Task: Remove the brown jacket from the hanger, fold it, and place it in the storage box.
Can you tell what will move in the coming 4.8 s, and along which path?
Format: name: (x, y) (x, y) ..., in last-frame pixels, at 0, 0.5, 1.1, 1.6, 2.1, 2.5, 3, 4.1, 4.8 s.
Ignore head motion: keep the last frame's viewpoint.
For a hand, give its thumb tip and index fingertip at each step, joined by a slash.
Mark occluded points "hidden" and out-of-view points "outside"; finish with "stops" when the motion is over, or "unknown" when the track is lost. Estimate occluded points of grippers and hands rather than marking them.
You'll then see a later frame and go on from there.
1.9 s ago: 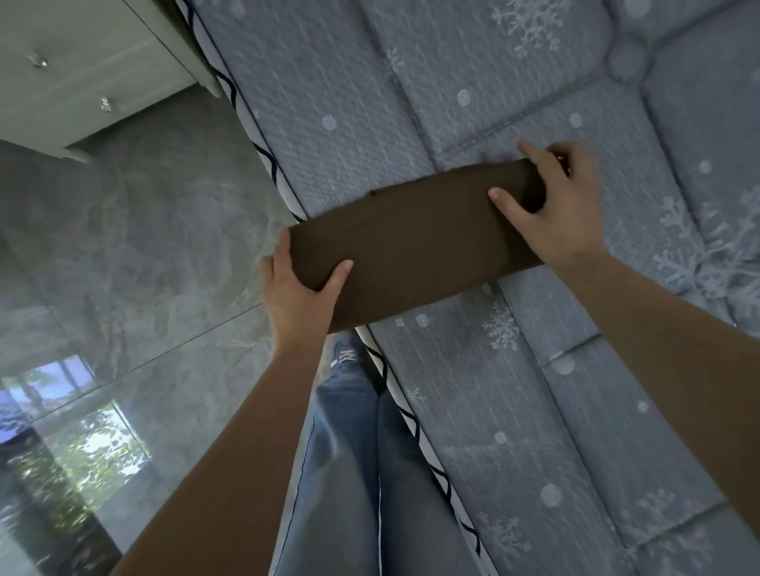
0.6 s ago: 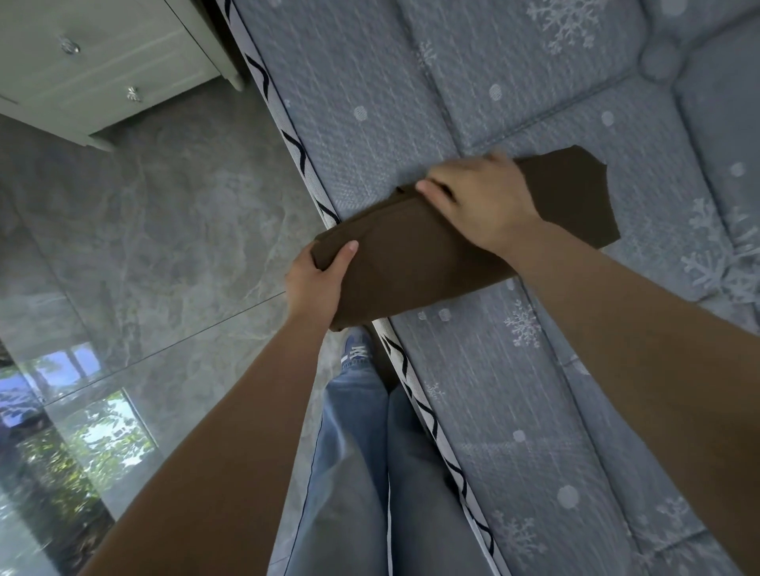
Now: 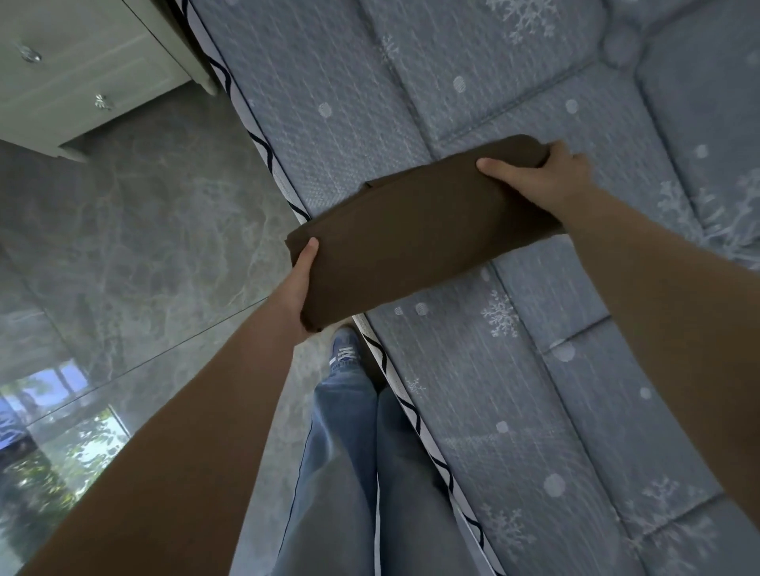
folded brown jacket: (427, 228) (440, 249) outside hidden hidden hidden hidden outside outside
right hand: (478, 160)/(540, 152) (539, 204)/(532, 210) unknown

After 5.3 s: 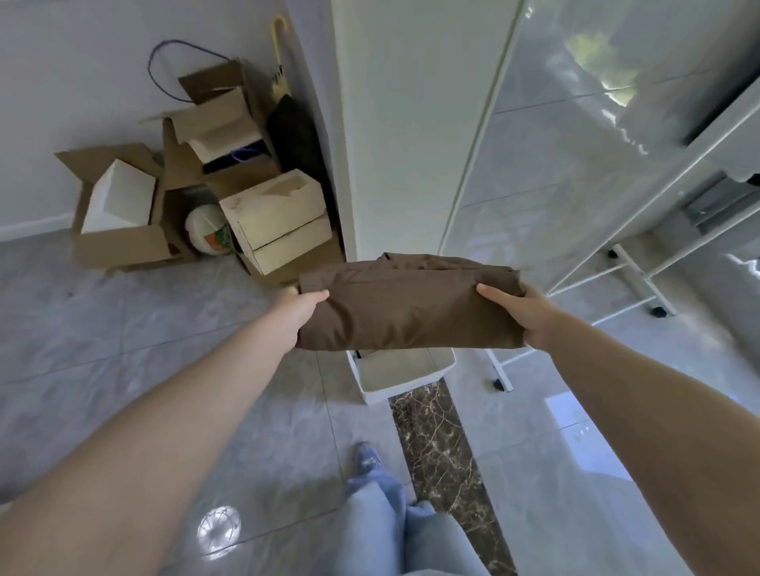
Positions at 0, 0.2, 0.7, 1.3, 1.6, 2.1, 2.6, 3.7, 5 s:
folded brown jacket: (411, 305) (401, 291) (403, 296) (407, 325) (406, 336) (398, 354) (395, 363) (390, 366) (400, 372)
left hand: (330, 289)/(314, 291) (328, 283)/(314, 290) (351, 305)/(345, 306) (365, 329)/(363, 329) (363, 342)/(357, 348) (360, 356)/(355, 361) (361, 365)/(363, 370) (360, 356)/(363, 358) (380, 394)/(376, 359)
right hand: (474, 285)/(485, 286) (457, 265)/(474, 270) (437, 272)/(453, 274) (437, 310)/(446, 310) (432, 317)/(437, 316) (424, 332)/(432, 332) (420, 337)/(426, 338) (391, 347)/(402, 355) (400, 348)/(409, 349)

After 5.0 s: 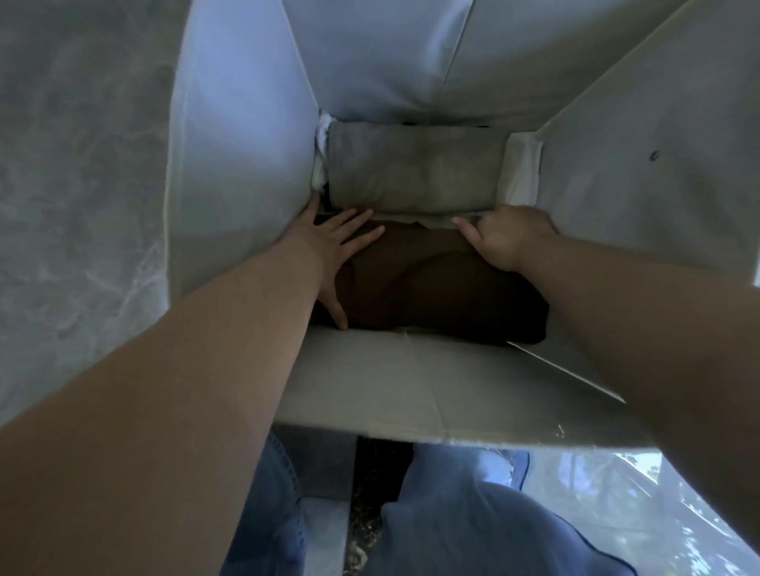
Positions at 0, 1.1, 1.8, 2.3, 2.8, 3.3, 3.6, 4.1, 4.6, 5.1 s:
left hand: (349, 318)/(380, 220) (356, 276)/(356, 210) (345, 319)/(323, 287) (364, 319)/(377, 213) (336, 299)/(356, 214) (330, 279)/(340, 213) (391, 319)/(371, 282) (338, 285)/(330, 266) (208, 328)/(223, 356) unknown
right hand: (456, 220)/(474, 231) (445, 255)/(464, 226) (477, 314)/(505, 276) (499, 290)/(490, 242) (502, 265)/(499, 213) (500, 260)/(496, 230) (458, 326)/(474, 326) (475, 309)/(487, 315) (602, 402)/(522, 312) unknown

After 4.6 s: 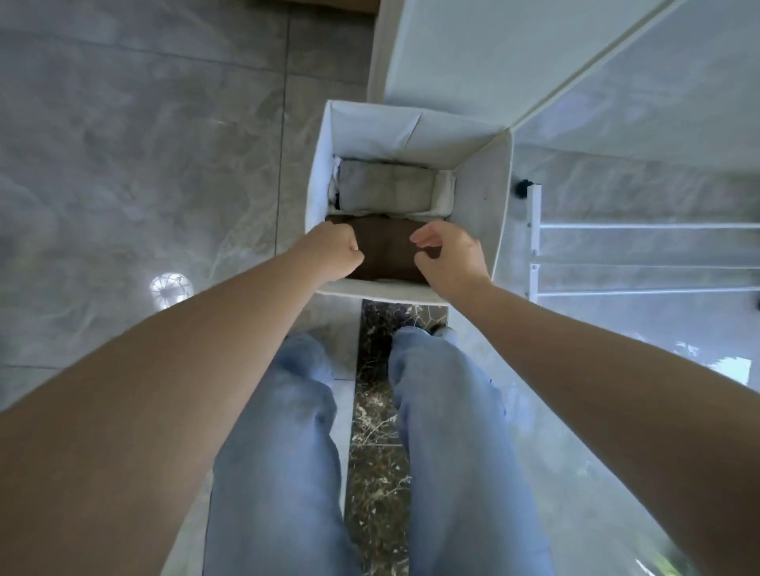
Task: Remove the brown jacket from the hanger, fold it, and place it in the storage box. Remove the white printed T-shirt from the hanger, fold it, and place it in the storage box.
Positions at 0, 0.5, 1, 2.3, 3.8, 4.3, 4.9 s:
left hand: (353, 250)/(352, 258) (477, 164)/(471, 175) unknown
right hand: (425, 257)/(414, 244) (574, 154)/(598, 123) unknown

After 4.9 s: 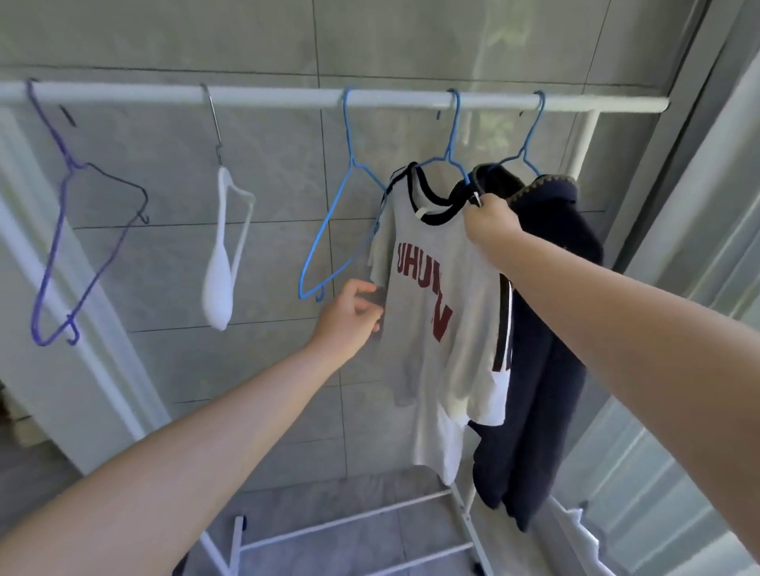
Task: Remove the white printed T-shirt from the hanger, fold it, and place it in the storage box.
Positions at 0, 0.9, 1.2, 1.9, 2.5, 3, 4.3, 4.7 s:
white printed T-shirt: (437, 309) (446, 289) (450, 308) (498, 505) (437, 487) (380, 470) (366, 472) (353, 469)
blue wire hanger: (449, 169) (474, 138) (477, 157) (460, 343) (475, 353) (434, 337) (341, 341) (327, 337)
left hand: (374, 308)/(376, 292) (370, 314)/(364, 285) (370, 326)/(368, 297) (396, 379)/(394, 343) (384, 364)/(366, 381) (348, 358)/(324, 371) (336, 343)/(310, 363) (317, 331)/(296, 364)
right hand: (474, 203)/(473, 206) (488, 178)/(488, 185) (493, 204)/(489, 212) (523, 373)/(550, 413) (553, 386)/(569, 406) (513, 374)/(523, 368) (507, 375)/(499, 388) (492, 395)/(481, 391)

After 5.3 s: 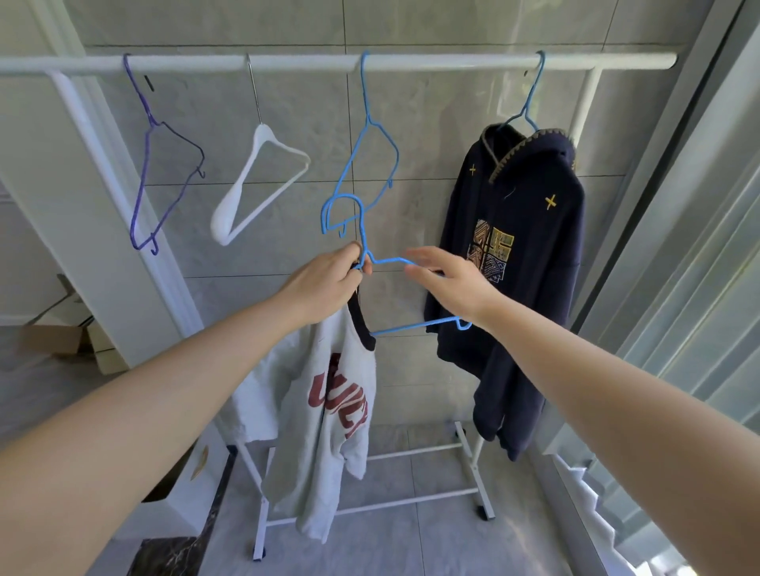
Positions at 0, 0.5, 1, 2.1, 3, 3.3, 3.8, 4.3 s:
white printed T-shirt: (323, 404) (340, 422) (337, 414) (360, 381) (344, 388) (298, 433) outside outside
blue wire hanger: (370, 273) (404, 273) (482, 258) (438, 121) (445, 127) (445, 127) hidden hidden
left hand: (351, 268)/(364, 274) (313, 282)/(332, 287) (296, 283)/(319, 283) (323, 248)/(345, 248) (311, 261)/(328, 266) (243, 302)/(252, 308) outside outside
right hand: (408, 265)/(403, 257) (436, 251)/(442, 286) (523, 240)/(520, 280) (454, 148)/(453, 120) (385, 160)/(368, 135) (297, 316)/(285, 324) (52, 512)/(21, 504) outside

